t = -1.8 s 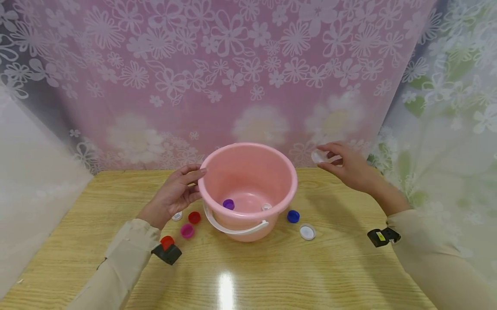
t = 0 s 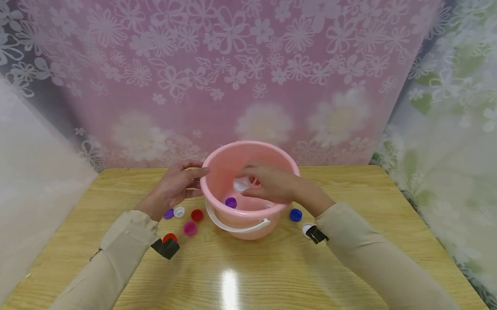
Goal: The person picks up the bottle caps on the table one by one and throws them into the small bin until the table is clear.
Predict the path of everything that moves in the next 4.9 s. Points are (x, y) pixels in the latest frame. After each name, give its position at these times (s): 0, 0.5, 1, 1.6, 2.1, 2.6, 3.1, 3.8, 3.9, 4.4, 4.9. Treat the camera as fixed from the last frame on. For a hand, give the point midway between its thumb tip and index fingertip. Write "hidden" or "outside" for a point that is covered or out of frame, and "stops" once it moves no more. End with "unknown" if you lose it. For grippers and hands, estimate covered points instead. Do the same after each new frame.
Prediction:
white bottle cap: (241, 184) (243, 186) (243, 188) (250, 195) stops
right hand: (244, 186) (244, 189) (245, 191) (250, 170) (294, 150) (324, 171) (312, 217) (310, 231) stops

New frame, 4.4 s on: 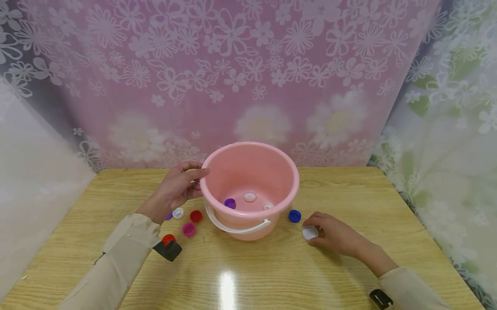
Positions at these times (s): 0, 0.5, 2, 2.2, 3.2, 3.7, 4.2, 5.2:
white bottle cap: (310, 232) (310, 234) (284, 146) (273, 148) (256, 158) (256, 161) (253, 192) (253, 192)
right hand: (310, 234) (310, 235) (285, 147) (274, 150) (258, 159) (258, 162) (278, 144) (297, 204)

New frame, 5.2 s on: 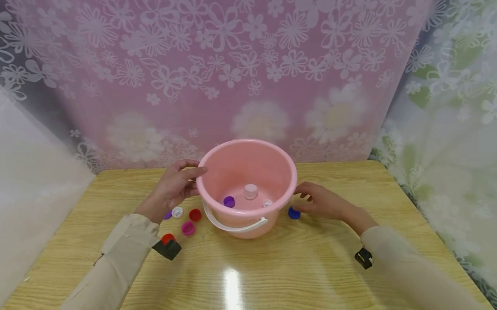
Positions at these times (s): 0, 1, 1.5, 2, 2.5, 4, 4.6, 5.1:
blue bottle cap: (294, 213) (294, 212) (295, 212) (305, 178) (292, 136) (239, 165) (230, 196) (230, 196)
right hand: (295, 200) (296, 213) (297, 212) (306, 178) (295, 138) (241, 167) (249, 155) (280, 142)

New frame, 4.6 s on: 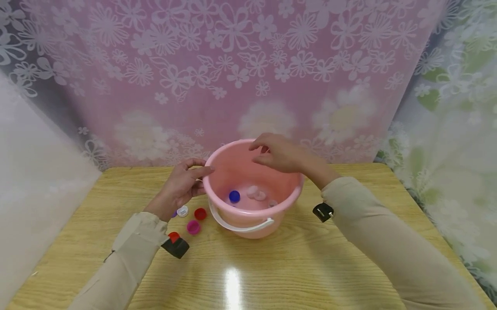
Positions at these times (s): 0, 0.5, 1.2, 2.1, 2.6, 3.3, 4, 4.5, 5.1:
left hand: (217, 166) (219, 166) (218, 166) (218, 166) (218, 166) (188, 185) (180, 208) (182, 212) (182, 213)
right hand: (257, 155) (288, 143) (293, 160) (293, 157) (293, 158) (294, 159) stops

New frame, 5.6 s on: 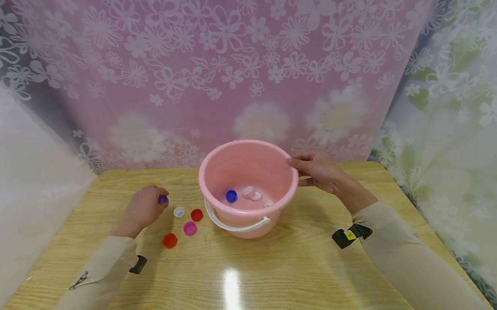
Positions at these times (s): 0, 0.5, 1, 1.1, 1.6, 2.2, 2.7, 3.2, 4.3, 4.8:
purple bottle cap: (162, 199) (166, 169) (207, 160) (213, 162) (231, 178) (231, 181) (234, 194) (234, 194) hidden hidden
left hand: (174, 200) (181, 169) (221, 161) (227, 163) (244, 180) (243, 185) (243, 184) (240, 173) (191, 204) (189, 212)

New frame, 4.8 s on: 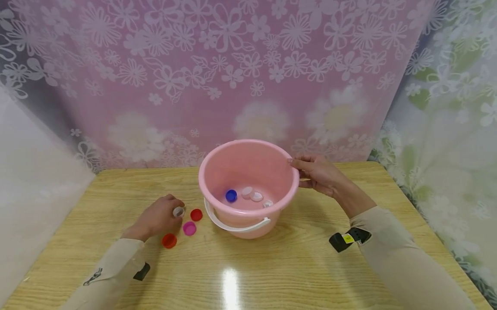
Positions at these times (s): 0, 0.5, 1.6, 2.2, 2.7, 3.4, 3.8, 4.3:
small white bottle cap: (178, 211) (177, 211) (171, 196) (176, 160) (209, 156) (229, 164) (233, 168) (232, 168)
left hand: (188, 212) (188, 212) (183, 198) (189, 163) (222, 158) (241, 167) (245, 171) (246, 171)

